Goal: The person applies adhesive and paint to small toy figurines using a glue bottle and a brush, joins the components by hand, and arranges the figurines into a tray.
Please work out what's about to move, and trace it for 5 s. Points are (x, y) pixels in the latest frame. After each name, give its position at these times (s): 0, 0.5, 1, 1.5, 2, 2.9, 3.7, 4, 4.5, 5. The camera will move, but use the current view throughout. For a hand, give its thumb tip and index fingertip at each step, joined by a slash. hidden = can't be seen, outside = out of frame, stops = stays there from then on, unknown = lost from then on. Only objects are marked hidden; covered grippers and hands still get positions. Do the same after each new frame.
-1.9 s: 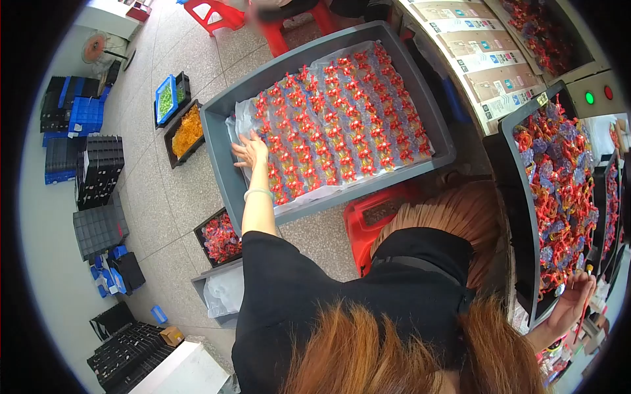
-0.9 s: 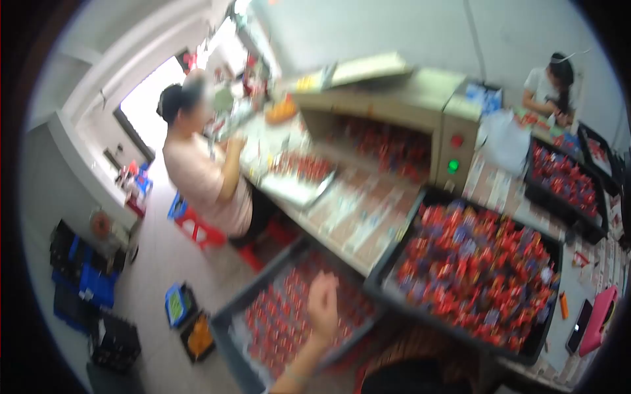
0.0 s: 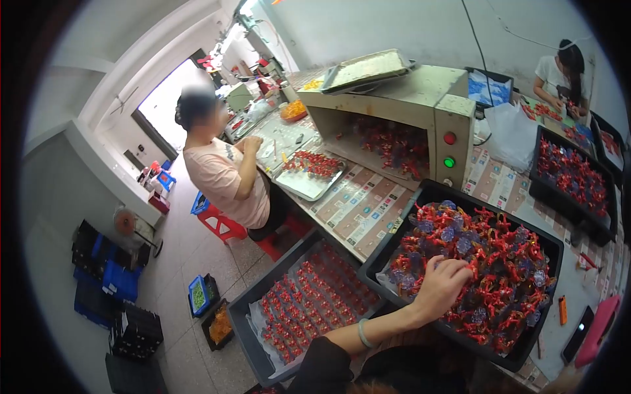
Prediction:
red-handled paintbrush: hidden (516, 320) (512, 322) (515, 320) (515, 324) (512, 324) (510, 328) (528, 326) (570, 339) (563, 322)
red figurine with blue base: (467, 270) (492, 293) (489, 303) (501, 301) (490, 303) (494, 307) (497, 304) (499, 300) (487, 290) (488, 290)
left hand: (463, 278)/(469, 272) (481, 286)/(484, 273) (484, 293)/(491, 283) (484, 306)/(493, 289) (481, 298)/(484, 290) (484, 301)/(486, 304) (487, 302)/(493, 301) (489, 300)/(494, 298) (481, 290)/(486, 287) (481, 290)/(485, 288)

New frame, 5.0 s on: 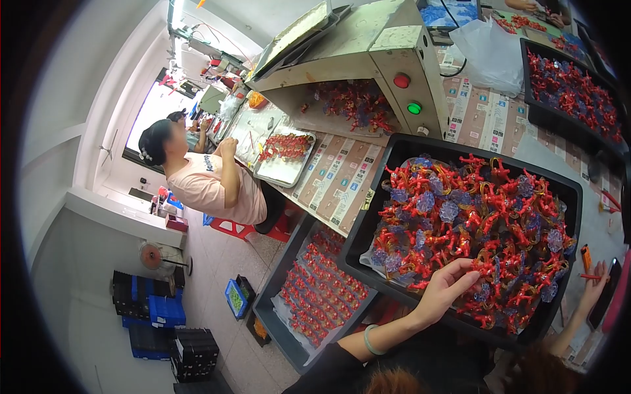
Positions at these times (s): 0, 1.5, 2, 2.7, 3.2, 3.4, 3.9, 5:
red-handled paintbrush: (590, 277) (616, 233) (601, 290) (528, 329) (523, 327) (523, 327) (521, 330) (614, 266)
white glue bottle: hidden (620, 223) (593, 264) (519, 296) (514, 296) (514, 297) (513, 299) hidden

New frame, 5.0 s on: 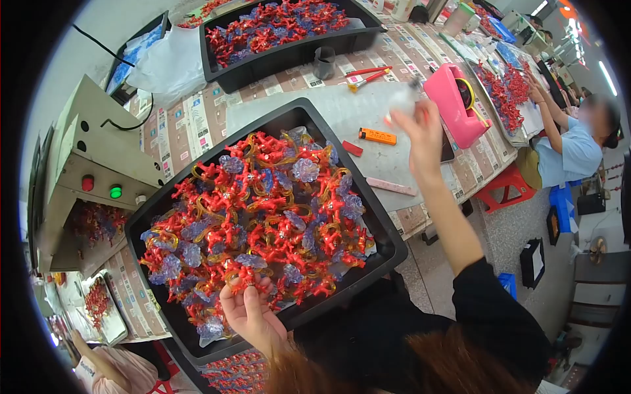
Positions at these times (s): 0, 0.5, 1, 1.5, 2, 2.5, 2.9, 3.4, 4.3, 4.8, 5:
red-handled paintbrush: (404, 114) (402, 93) (332, 288) (327, 287) (329, 285) (325, 285) (327, 292) (329, 283) (331, 258) (329, 218) (300, 241)
white glue bottle: (404, 98) (370, 91) stops
red figurine with blue base: (246, 274) (254, 269) (283, 277) (277, 275) (279, 277) (277, 277) (275, 276) (279, 286) (286, 288) (262, 307) (253, 318)
left hand: (246, 288)/(238, 280) (250, 289)/(242, 279) (271, 289)/(264, 283) (270, 287)/(266, 280) (267, 292)/(266, 284) (266, 292)/(265, 284) (267, 288)/(263, 280) (305, 322)/(255, 265) (312, 293)/(269, 264) (276, 320)/(245, 281) (228, 309)/(238, 298)
right hand: (396, 115)/(410, 105) (384, 91)/(389, 89) (305, 286)/(283, 256) (297, 283)/(278, 258) (297, 284)/(281, 256) (296, 285)/(278, 259) (292, 286)/(274, 259) (305, 288)/(294, 283) (288, 295)/(295, 284) (286, 223)/(283, 213) (289, 236)/(284, 226)

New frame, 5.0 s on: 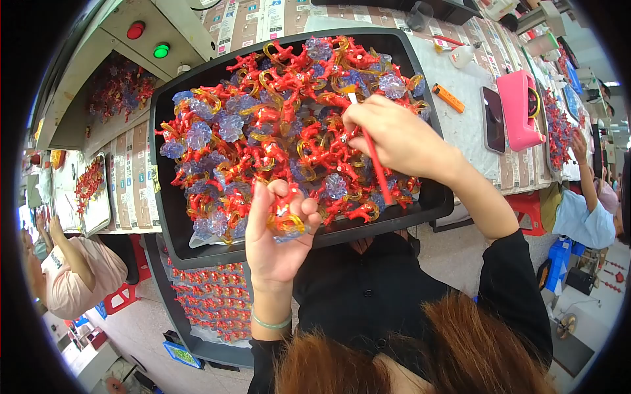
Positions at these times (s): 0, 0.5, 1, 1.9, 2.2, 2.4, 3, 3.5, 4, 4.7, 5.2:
red-handled paintbrush: (371, 148) (402, 192) (417, 198) (416, 183) (408, 182) (424, 186) (456, 158) (441, 153) (410, 195) (393, 205) (429, 161)
red figurine with blue base: (286, 217) (302, 213) hidden hidden hidden hidden (305, 208) (331, 223) (316, 236) (340, 240) (320, 240)
red figurine with blue base: (353, 133) (345, 172) (350, 199) (325, 186) (327, 189) (327, 186) (276, 178) (290, 182) (274, 188) (304, 195) (287, 189)
red figurine with blue base: hidden hidden hidden hidden hidden (404, 134) (404, 134) (385, 148) (345, 191) (344, 169) (324, 170)
left hand: (258, 196)/(278, 186) (325, 192)/(320, 174) (321, 203)/(318, 187) (356, 207)/(326, 167) (356, 205)/(325, 166) (355, 204)/(325, 164) (282, 195)/(283, 166) (318, 193)/(315, 174) (316, 195)/(312, 186) (346, 205)/(326, 163) (322, 203)/(324, 168)
right hand: (360, 139)/(360, 126) (359, 190)/(377, 159) (375, 185)/(369, 175) (344, 194)/(353, 188) (344, 188)/(352, 184) (349, 187)/(356, 183) (434, 145)/(445, 129) (411, 160)/(402, 115) (372, 187)/(370, 160) (357, 190)/(361, 168) (391, 165)/(374, 152)

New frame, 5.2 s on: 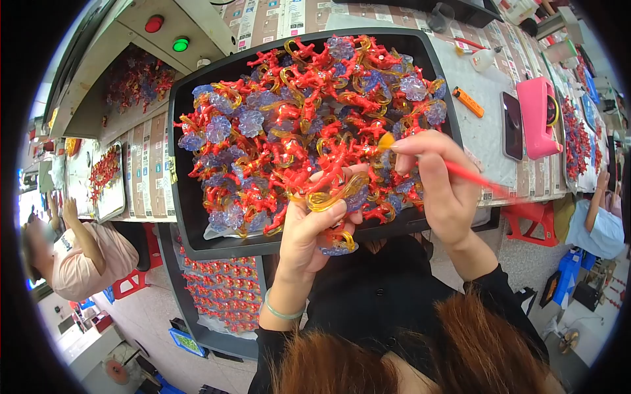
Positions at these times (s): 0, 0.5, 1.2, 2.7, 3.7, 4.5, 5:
red-handled paintbrush: (449, 167) (430, 187) (453, 134) (387, 279) (419, 223) (443, 210) (442, 216)
red figurine with blue base: (336, 239) (355, 233) (345, 236) (290, 274) hidden hidden hidden
red figurine with blue base: (343, 169) (350, 170) (351, 170) (318, 215) (217, 329) (202, 326) (201, 318)
left hand: (340, 203)/(344, 168) (355, 197)/(346, 167) (350, 200)/(352, 171) (271, 244)/(290, 218) (218, 326)/(219, 327) (203, 328)/(192, 325) (199, 322)/(194, 320)
right hand: (410, 170)/(395, 156) (361, 187)/(371, 184) (380, 154)/(388, 156) (339, 225)/(330, 230) (374, 192)/(354, 168) (404, 182)/(383, 154) (402, 188)/(381, 160)

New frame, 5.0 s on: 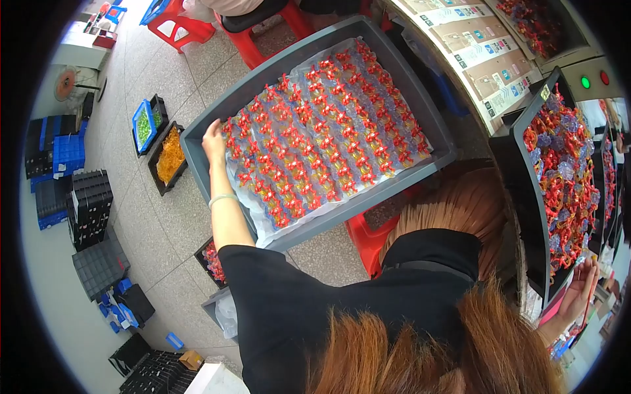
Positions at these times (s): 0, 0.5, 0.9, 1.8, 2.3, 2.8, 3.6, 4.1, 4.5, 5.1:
red-handled paintbrush: (591, 294) (590, 288) (591, 280) (588, 279) (587, 284) (586, 280) (587, 276) (587, 279) (586, 279) (583, 289)
left hand: (221, 128)/(218, 120) (226, 143)/(218, 138) (242, 161)/(232, 156) (241, 177)/(237, 181) (230, 154)/(226, 151) (248, 165)/(233, 155) (269, 203)/(247, 194) (241, 195)/(236, 191) (287, 186)/(279, 171) (357, 168)/(351, 149)
right hand: (592, 274)/(593, 259) (592, 267)/(593, 251) (591, 263)/(592, 247) (588, 264)/(589, 249) (588, 266)/(589, 251) (588, 263)/(588, 249) (588, 261)/(588, 248) (588, 262)/(588, 250) (587, 266)/(587, 253) (586, 273)/(586, 263)

